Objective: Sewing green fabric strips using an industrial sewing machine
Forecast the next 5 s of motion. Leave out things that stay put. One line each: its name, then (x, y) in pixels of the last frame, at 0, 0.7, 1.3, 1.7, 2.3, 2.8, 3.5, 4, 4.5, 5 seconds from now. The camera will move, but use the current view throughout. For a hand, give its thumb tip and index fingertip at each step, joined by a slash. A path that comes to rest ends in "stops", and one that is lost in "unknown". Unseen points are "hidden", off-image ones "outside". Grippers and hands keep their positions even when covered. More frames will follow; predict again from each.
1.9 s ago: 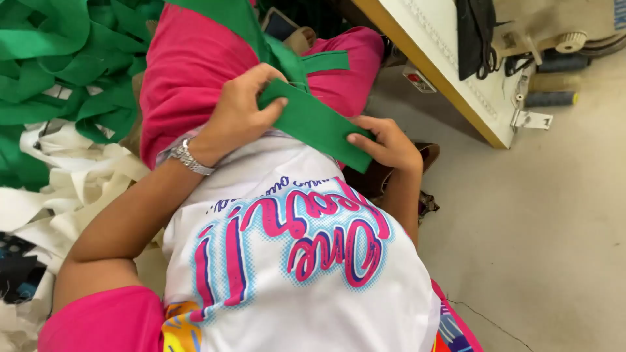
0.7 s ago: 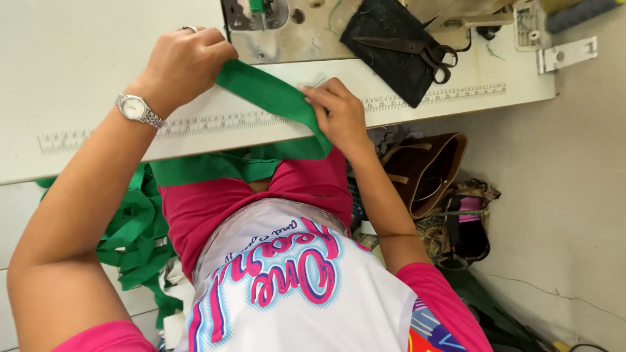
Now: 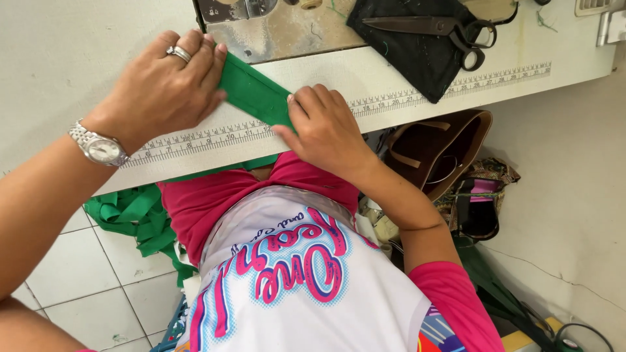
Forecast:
green fabric strip: (256, 94) (248, 97) (245, 97) (246, 103) (265, 101) (269, 110) (256, 130) (259, 107) (257, 81) (257, 47)
left hand: (224, 81)/(219, 36) (220, 85)/(215, 72) (220, 66)/(218, 65) (234, 76)/(229, 71) (250, 51)/(243, 35) (249, 28)/outside (265, 153)/(255, 143) (264, 154)/(262, 148) (272, 155)/(270, 136) (273, 107)/(269, 86)
right hand: (278, 124)/(290, 101) (277, 123)/(272, 112) (269, 112)/(271, 106) (255, 139)/(259, 125) (292, 56)/(261, 41) (291, 43)/(254, 20) (275, 121)/(281, 90) (268, 147)/(262, 138) (274, 148)/(271, 142) (270, 94)/(274, 95)

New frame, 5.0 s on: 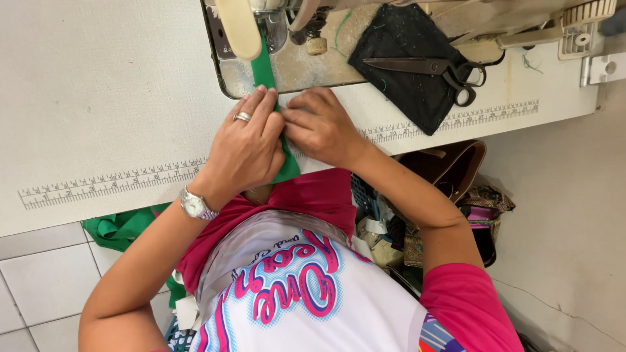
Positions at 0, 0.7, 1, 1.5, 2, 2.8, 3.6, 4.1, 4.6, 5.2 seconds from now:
green fabric strip: (266, 83) (280, 121) (275, 148) (273, 173) (271, 127) (275, 104) (273, 121) (264, 161) (271, 134) (274, 125)
left hand: (278, 135)/(276, 117) (289, 140)/(275, 109) (276, 186)/(280, 172) (279, 214)/(264, 194) (282, 195)/(280, 182) (278, 130)/(274, 122) (282, 163)/(258, 124) (272, 209)/(264, 199) (280, 201)/(274, 199) (286, 198)/(281, 190)
right hand: (277, 124)/(280, 124) (290, 99)/(271, 83) (302, 105)/(292, 77) (281, 183)/(275, 179) (283, 192)/(282, 185) (280, 126)/(283, 129) (271, 89)/(262, 76) (272, 175)/(274, 166) (274, 184)/(273, 177) (285, 185)/(287, 183)

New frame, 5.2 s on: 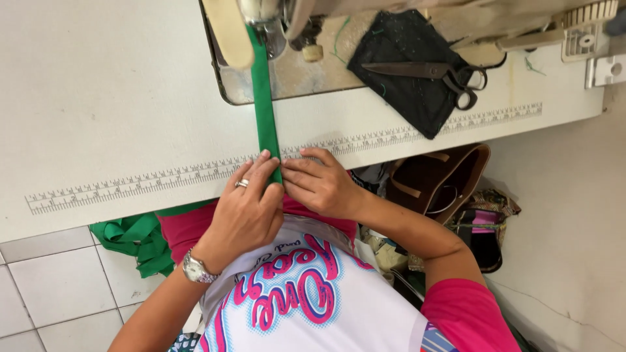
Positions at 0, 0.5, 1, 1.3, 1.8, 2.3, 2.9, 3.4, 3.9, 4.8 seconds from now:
green fabric strip: (266, 122) (264, 107) (279, 141) (279, 139) (262, 130) (261, 130) (268, 143) (260, 171) (269, 169) (262, 131)
left hand: (280, 197)/(275, 189) (279, 155)/(273, 147) (273, 105)/(267, 85) (264, 98)/(260, 68) unknown
right hand: (278, 184)/(281, 181) (275, 137)/(277, 140) (268, 91)/(274, 99) (267, 81)/(267, 87) (263, 94)/(249, 86) (259, 95)/(248, 86) (261, 96)/(253, 91) (279, 173)/(277, 162) (268, 192)/(267, 187) (275, 187)/(275, 184)

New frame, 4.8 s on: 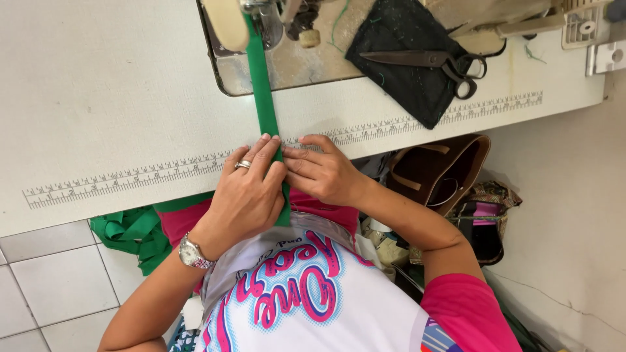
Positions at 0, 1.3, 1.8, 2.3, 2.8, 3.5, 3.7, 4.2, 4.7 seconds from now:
green fabric strip: (267, 117) (274, 119) (256, 165) stops
black metal scissors: (434, 61) (434, 61) (434, 61) (446, 63) (378, 100) (352, 97) (343, 98) (344, 118) (334, 120)
left hand: (278, 181)/(275, 172) (281, 151)/(263, 114) (262, 211)/(259, 192) (253, 218)/(248, 196) (254, 218)/(254, 202) (255, 212)/(250, 205) stops
right hand: (280, 174)/(280, 171) (275, 84)/(261, 60) (289, 148)/(285, 131) (391, 72)/(394, 53) (338, 110)/(345, 108) (304, 109)/(315, 118) (291, 104)/(296, 108) (302, 133)/(315, 132) (294, 131)/(306, 137)

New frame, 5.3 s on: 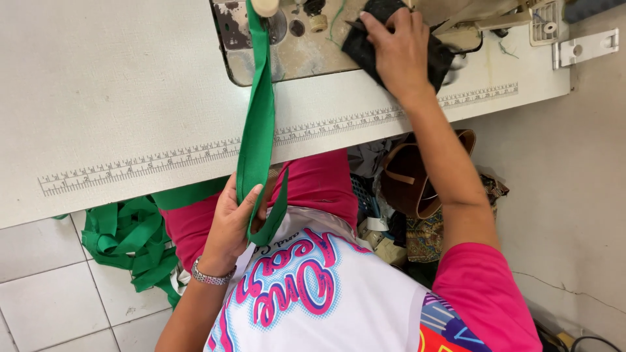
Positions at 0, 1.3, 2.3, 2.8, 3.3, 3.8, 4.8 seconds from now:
green fabric strip: (257, 137) (262, 140) (281, 107) (276, 101) (277, 105) (272, 98) (267, 93)
left hand: (258, 188)/(258, 164) (271, 187)/(266, 177) (289, 171)/(287, 167) (280, 160)/(280, 154) (267, 109)/(275, 95) (262, 70)/(272, 61) (267, 82)/(250, 79)
right hand: (368, 30)/(363, 12) (276, 144)/(268, 133) (290, 151)/(288, 148) (289, 147)/(290, 149) (289, 148)/(287, 153) (284, 127)/(279, 133) (270, 63)/(263, 60)

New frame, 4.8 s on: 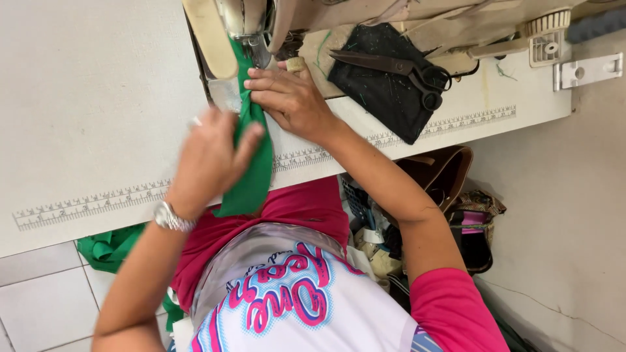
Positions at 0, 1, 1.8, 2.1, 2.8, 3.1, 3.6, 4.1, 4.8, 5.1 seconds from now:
green fabric strip: (252, 132) (260, 150) (256, 138) (254, 142) (227, 126) (250, 131) (253, 158) (241, 174) (228, 132) (236, 119)
left hand: (251, 123)/(235, 120) (260, 200)/(254, 194) (256, 168)/(260, 151) (248, 116)/(258, 112) (226, 76)/(236, 64) (243, 115)/(228, 121) (268, 115)/(249, 94) (235, 132)/(231, 120) (238, 152)/(221, 137) (228, 139)/(224, 145)
right hand: (257, 101)/(249, 99) (266, 183)/(262, 177) (268, 178)/(270, 179) (264, 157)/(266, 159) (252, 95)/(248, 94) (245, 97)/(244, 92) (499, 40)/(494, 38) unknown

